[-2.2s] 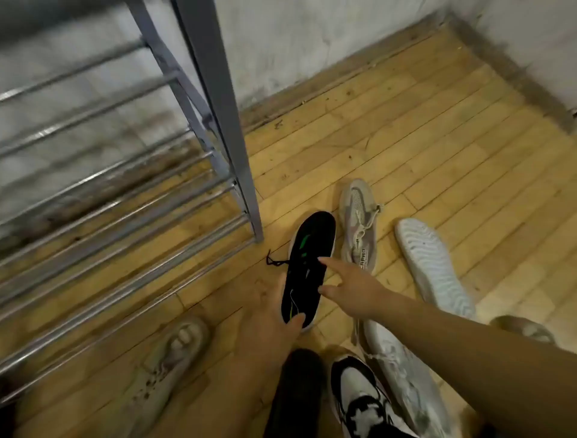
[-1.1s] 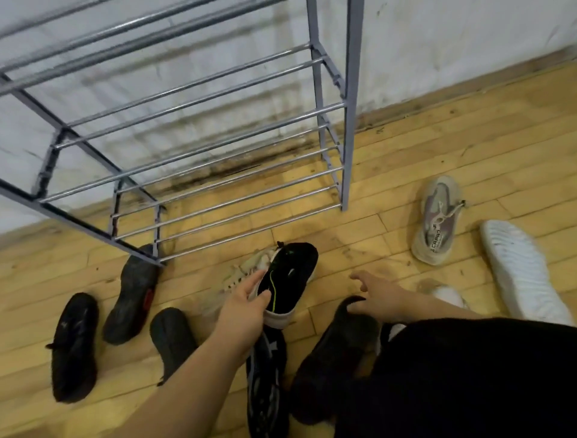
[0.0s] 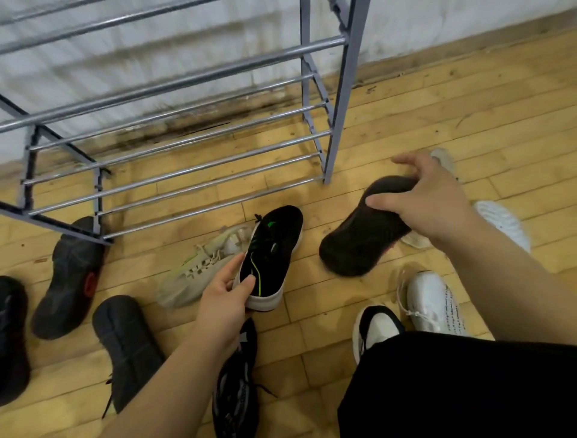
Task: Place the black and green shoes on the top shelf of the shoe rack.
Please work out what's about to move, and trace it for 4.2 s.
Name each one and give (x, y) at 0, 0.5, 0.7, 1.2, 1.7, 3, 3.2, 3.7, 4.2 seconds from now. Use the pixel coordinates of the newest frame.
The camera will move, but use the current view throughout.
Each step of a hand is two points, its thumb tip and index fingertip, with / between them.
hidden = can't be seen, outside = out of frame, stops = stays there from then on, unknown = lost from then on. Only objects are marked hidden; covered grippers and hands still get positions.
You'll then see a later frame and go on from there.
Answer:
black and green shoe: (271, 256) (272, 258) (273, 259) (303, 246) (533, 238) (539, 262) (503, 180) hidden hidden
black and red shoe: (368, 228) (324, 283) (327, 280) (394, 229) (439, 187) stops
left hand: (250, 280)/(245, 253) (255, 285)/(249, 256) (256, 286)/(250, 258) (279, 261)/(277, 228) (502, 223)/(545, 192) (502, 225)/(539, 208) (442, 202)/(520, 135) unknown
right hand: (364, 199)/(390, 159) (307, 330)/(294, 255) (315, 322)/(310, 248) (446, 201)/(481, 200) (560, 418)/outside (568, 291)/outside (530, 153)/(537, 89) unknown

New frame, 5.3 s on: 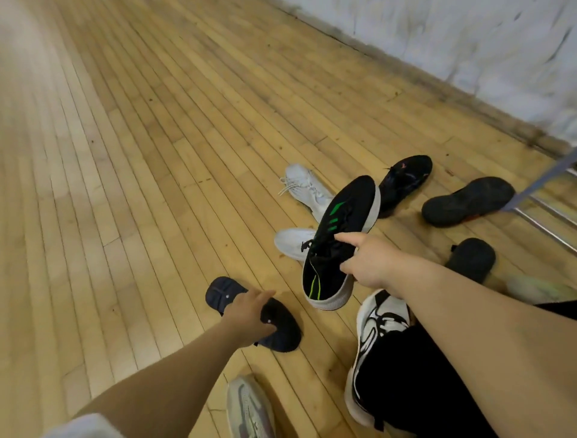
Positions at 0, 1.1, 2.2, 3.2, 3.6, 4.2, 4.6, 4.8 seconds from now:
black and green shoe: (341, 239) (411, 194) hidden hidden hidden hidden hidden hidden
black and green shoe: (254, 313) (312, 242) outside outside outside hidden hidden hidden
left hand: (276, 327)/(274, 287) (289, 221)/(302, 200) outside outside outside unknown
right hand: (345, 263)/(334, 234) (417, 212)/(408, 182) unknown

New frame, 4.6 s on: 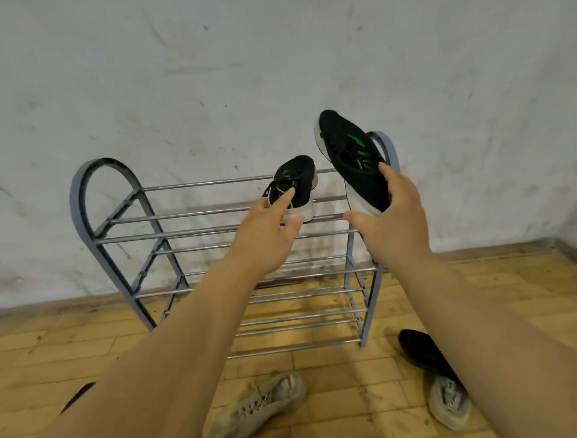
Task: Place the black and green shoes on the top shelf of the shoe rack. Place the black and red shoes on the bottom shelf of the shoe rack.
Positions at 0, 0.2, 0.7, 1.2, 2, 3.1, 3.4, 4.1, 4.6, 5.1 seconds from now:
black and green shoe: (293, 185) (293, 185) (293, 185) (306, 186) (316, 181) stops
black and green shoe: (353, 163) (356, 171) (346, 181) (352, 182) stops
black and red shoe: (428, 352) (428, 352) (428, 352) (428, 352) (428, 352) (454, 363) (454, 366) (258, 345) (164, 410) (103, 353)
left hand: (296, 213)/(288, 186) (291, 220)/(288, 195) (292, 216)/(284, 190) (314, 212)/(302, 191) (360, 339)/(355, 296) (428, 394)/(422, 360) (417, 389)/(407, 354) (260, 423)/(249, 303) outside/(142, 385) (28, 431)/(60, 359)
right hand: (348, 209)/(382, 162) (349, 192)/(373, 159) (350, 205)/(357, 175) (358, 217)/(365, 185) (421, 320)/(424, 289) (505, 384)/(522, 386) (495, 384)/(511, 373) (323, 318)/(314, 284) outside/(188, 375) outside/(125, 362)

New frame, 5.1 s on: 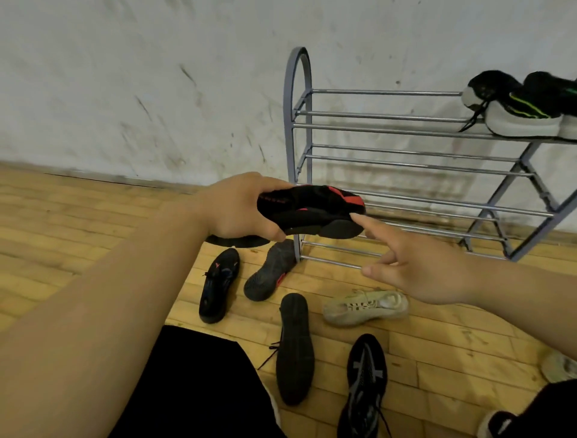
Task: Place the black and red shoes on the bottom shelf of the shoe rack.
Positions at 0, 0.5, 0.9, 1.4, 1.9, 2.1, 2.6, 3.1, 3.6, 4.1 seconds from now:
black and red shoe: (288, 214) (229, 269) (200, 331) (214, 305) (330, 272) (370, 277) (378, 276) (378, 269) (402, 284) (451, 254)
black and red shoe: (270, 271) (270, 271) (270, 271) (288, 256) (432, 287) (447, 291) (436, 266) (417, 245) (423, 246) (423, 246)
left hand: (283, 234)/(299, 196) (227, 286)/(223, 250) (211, 322)/(193, 315) (224, 306)/(206, 290) (326, 286)/(337, 247) (368, 287)/(378, 250) (376, 287)/(376, 255) (377, 279)/(375, 250) (391, 292)/(399, 262) (397, 289)/(405, 261)
right hand: (361, 268)/(351, 210) (293, 299)/(286, 265) (252, 303)/(233, 285) (302, 274)/(283, 247) (447, 312)/(436, 273) (456, 317)/(462, 286) (438, 294)/(453, 275) (416, 273)/(431, 255) (434, 290)/(425, 274) (471, 281)/(479, 273)

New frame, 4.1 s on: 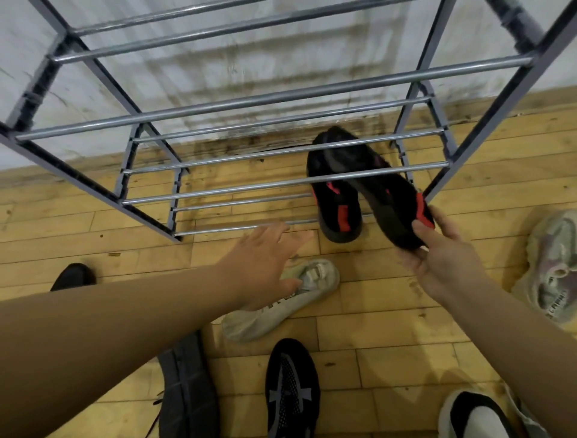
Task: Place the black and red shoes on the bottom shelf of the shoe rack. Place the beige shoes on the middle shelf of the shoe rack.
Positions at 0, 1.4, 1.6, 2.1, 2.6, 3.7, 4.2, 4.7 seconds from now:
black and red shoe: (379, 187) (380, 170) (381, 170) (400, 192) (417, 210) stops
black and red shoe: (334, 194) (338, 175) (338, 175) (354, 195) (368, 212) stops
beige shoe: (281, 303) (281, 303) (281, 303) (281, 303) (281, 303) outside outside outside
left hand: (302, 279)/(309, 224) (346, 219)/(336, 191) (345, 224)/(335, 195) (363, 249)/(356, 221) (323, 290)/(309, 251) outside outside outside
right hand: (412, 226)/(423, 206) (384, 212)/(397, 189) (387, 217)/(397, 191) (409, 246)/(420, 217) (415, 280)/(439, 242) outside outside outside

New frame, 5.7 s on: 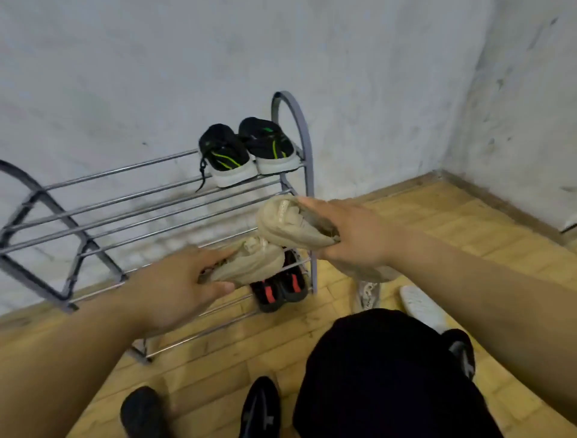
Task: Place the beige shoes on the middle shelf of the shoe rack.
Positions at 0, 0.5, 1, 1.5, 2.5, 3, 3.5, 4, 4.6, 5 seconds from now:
beige shoe: (239, 265) (132, 303) (82, 296) (79, 294) (124, 279) (166, 247) (209, 290) (218, 261) (215, 260) (213, 262)
beige shoe: (320, 235) (208, 260) (196, 240) (177, 252) (154, 268) (142, 276) (142, 276) (142, 276) (158, 264) (154, 278)
left hand: (239, 279)/(247, 245) (128, 314)/(132, 284) (80, 294)/(84, 274) (75, 293)/(74, 274) (123, 292)/(123, 250) (132, 274)/(122, 256) (154, 345)/(163, 314) (181, 299)/(174, 277) (178, 286)/(169, 273) (174, 299)/(161, 281)
right hand: (315, 252)/(299, 191) (236, 270)/(196, 231) (210, 247)/(173, 230) (198, 243)/(166, 232) (159, 284)/(148, 244) (198, 257)/(203, 224) (243, 290)/(239, 255) (230, 275)/(247, 259) (222, 291)/(237, 257) (213, 297)/(221, 263)

